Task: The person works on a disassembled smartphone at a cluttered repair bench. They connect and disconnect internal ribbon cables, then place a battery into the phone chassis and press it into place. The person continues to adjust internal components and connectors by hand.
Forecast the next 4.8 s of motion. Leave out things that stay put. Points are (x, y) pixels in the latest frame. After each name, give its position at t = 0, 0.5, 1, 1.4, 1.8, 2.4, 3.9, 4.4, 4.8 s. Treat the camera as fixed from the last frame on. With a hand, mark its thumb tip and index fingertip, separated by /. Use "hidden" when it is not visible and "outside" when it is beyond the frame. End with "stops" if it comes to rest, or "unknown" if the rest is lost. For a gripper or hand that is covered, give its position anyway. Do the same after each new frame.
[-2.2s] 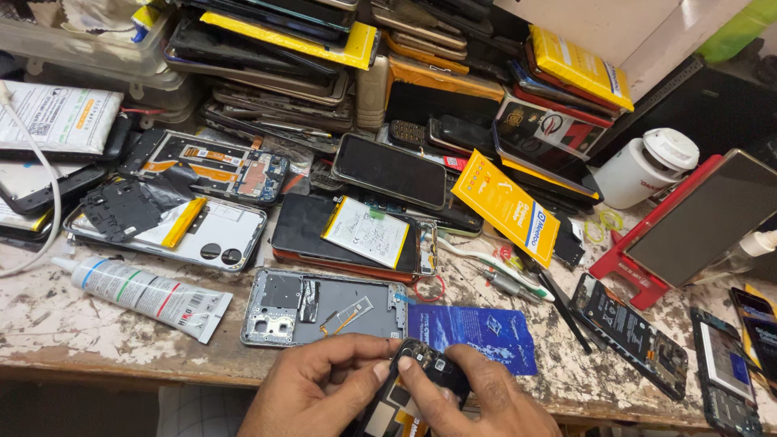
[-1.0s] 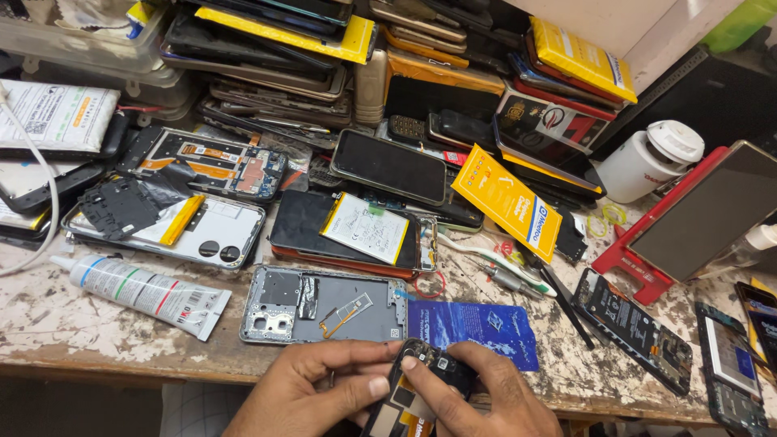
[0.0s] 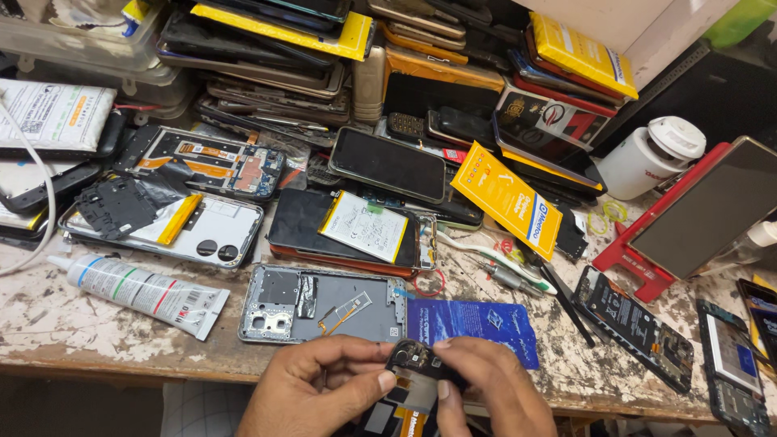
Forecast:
open black smartphone chassis with orange ribbon cables: (410, 409) (410, 408) (410, 410) (409, 408) (407, 406) (412, 400) (394, 366) (308, 340) (308, 341)
left hand: (382, 382)/(389, 349) (382, 387)/(388, 354) (384, 393)/(392, 354) (387, 391)/(392, 350) (385, 389)/(391, 349) (387, 377)/(396, 341) (327, 368)/(354, 287) (348, 369)/(326, 281) (338, 370)/(330, 282)
right hand: (444, 380)/(443, 349) (422, 378)/(431, 339) (423, 371)/(428, 345) (420, 368)/(424, 343) (419, 368)/(425, 342) (426, 364)/(428, 330) (489, 317)/(485, 298) (420, 384)/(419, 368) (420, 398)/(429, 381)

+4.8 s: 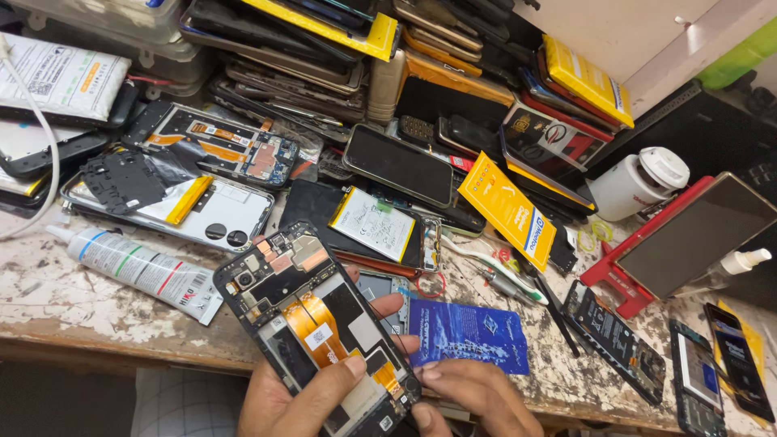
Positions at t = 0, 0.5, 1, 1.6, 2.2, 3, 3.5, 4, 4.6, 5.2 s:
open black smartphone chassis with orange ribbon cables: (317, 333) (321, 334) (320, 334) (330, 351) (334, 356) (344, 364) (349, 363) (367, 390) (371, 405) (363, 396)
left hand: (350, 362)/(344, 276) (355, 366)/(349, 280) (352, 363)/(350, 281) (368, 382)/(360, 295) (368, 391)/(358, 295) (369, 398)/(370, 312) (366, 401)/(374, 331) (363, 406)/(380, 352) (375, 370)/(383, 343) (372, 350)/(383, 347)
right hand: (421, 396)/(431, 380) (417, 405)/(413, 385) (410, 403)/(408, 383) (428, 395)/(439, 381) (428, 403)/(449, 378) (417, 387)/(430, 341) (412, 380)/(421, 339) (406, 351)/(406, 303) (407, 368)/(404, 325) (432, 366)/(421, 344)

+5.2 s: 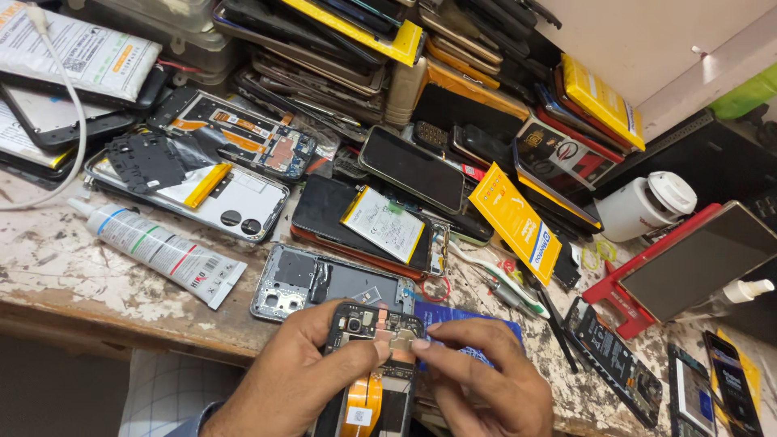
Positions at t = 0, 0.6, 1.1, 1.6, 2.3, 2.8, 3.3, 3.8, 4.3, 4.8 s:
open black smartphone chassis with orange ribbon cables: (365, 391) (366, 393) (371, 402) (371, 411) (380, 412) (380, 424) (378, 407) (388, 418) stops
left hand: (378, 346)/(388, 345) (380, 349)/(385, 354) (390, 363)/(402, 363) (394, 367)/(404, 372) (395, 377)/(394, 369) (394, 390)/(390, 383) (384, 378)/(386, 364) (384, 393)/(399, 382) (390, 368)/(389, 363) (383, 361)/(383, 356)
right hand: (435, 367)/(427, 343) (419, 403)/(416, 374) (416, 410)/(425, 394) (429, 426)/(431, 407) (416, 399)/(438, 378) (432, 409)/(448, 380) (415, 415)/(435, 371) (418, 417)/(428, 395) (406, 418)/(424, 401) (411, 415)/(425, 401)

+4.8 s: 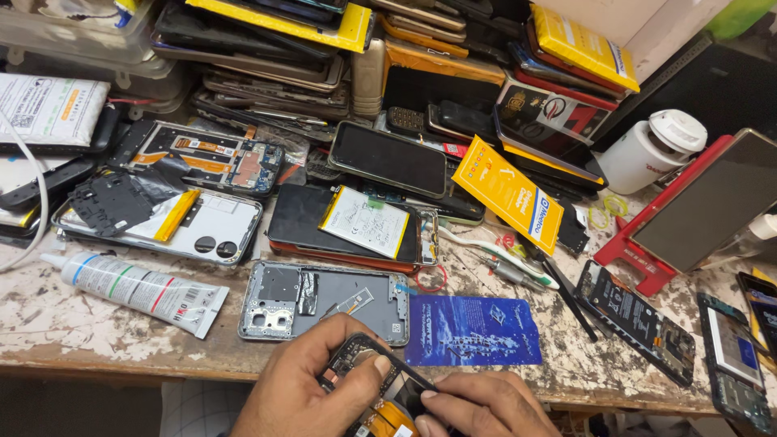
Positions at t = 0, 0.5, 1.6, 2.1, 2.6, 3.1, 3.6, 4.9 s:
open black smartphone chassis with orange ribbon cables: (391, 415) (391, 417) (396, 419) (396, 423) (403, 429) (405, 432) (402, 431) (398, 426)
left hand: (379, 365)/(380, 359) (380, 376)/(380, 365) (387, 377)/(389, 360) (390, 381)/(389, 365) (392, 388)/(386, 377) (391, 392)/(388, 378) (390, 390)/(385, 371) (383, 382)/(371, 370)
right hand: (417, 414)/(428, 399) (416, 401)/(428, 393) (420, 399)/(417, 380) (415, 400)/(410, 378) (420, 386)/(426, 370) (417, 396)/(414, 377) (415, 395)/(413, 382) (455, 390)/(433, 389)

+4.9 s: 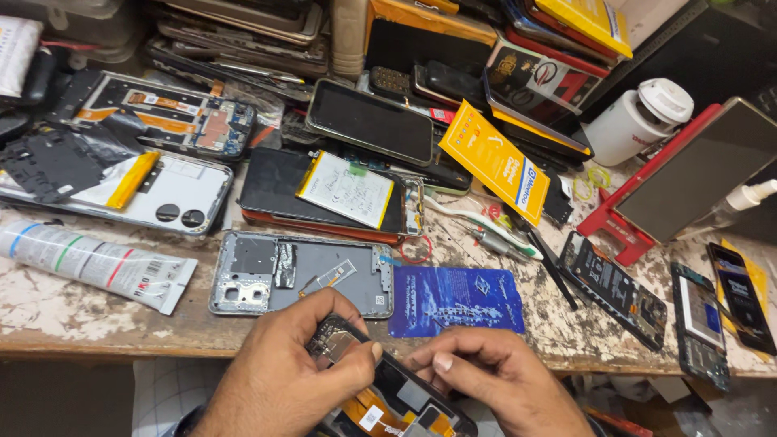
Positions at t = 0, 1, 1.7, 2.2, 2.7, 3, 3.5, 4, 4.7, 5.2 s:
open black smartphone chassis with orange ribbon cables: (382, 398) (378, 391) (382, 390) (381, 393) (375, 390) (371, 380) (371, 379) (369, 378) (375, 385) (380, 386)
left hand: (367, 355)/(354, 343) (375, 341)/(358, 325) (377, 337)/(359, 321) (371, 343)/(354, 330) (368, 338)/(353, 322) (367, 333)/(349, 322) (362, 335)/(347, 321) (360, 333)/(343, 318) (371, 336)/(355, 320) (368, 343)/(353, 329)
right hand: (439, 361)/(417, 361) (418, 379)/(416, 363) (422, 386)/(413, 363) (413, 393)/(398, 358) (417, 399)/(399, 358) (431, 405)/(416, 367) (432, 403)/(424, 368) (428, 402)/(419, 365) (421, 379)/(432, 373) (412, 370)/(440, 347)

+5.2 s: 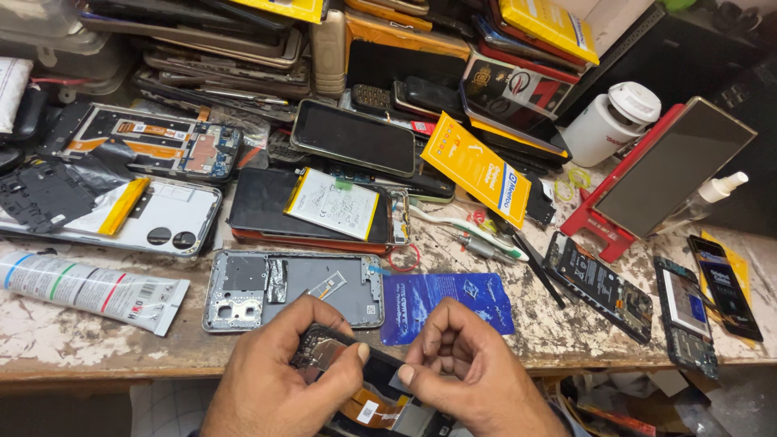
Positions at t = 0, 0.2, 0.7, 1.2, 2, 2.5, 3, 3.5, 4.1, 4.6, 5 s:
open black smartphone chassis with orange ribbon cables: (374, 393) (372, 390) (378, 400) (391, 417) (396, 410) (402, 409) (397, 411) (402, 409) stops
left hand: (360, 352)/(346, 340) (355, 348)/(339, 339) (360, 357)/(346, 342) (381, 392)/(375, 382) (380, 390)/(363, 385) (384, 390)/(367, 383) (389, 395)/(379, 383) (389, 395)/(377, 384) (389, 389)/(376, 381) (397, 388)/(378, 371) (389, 388)/(368, 377)
right hand: (404, 376)/(431, 352) (405, 373)/(429, 348) (407, 382)/(436, 354) (410, 400)/(436, 371) (426, 380)/(430, 365) (431, 374)/(436, 371) (423, 380)/(429, 374) (425, 391)/(419, 372) (428, 378)/(427, 371) (426, 375)/(425, 364) (424, 381)/(421, 352)

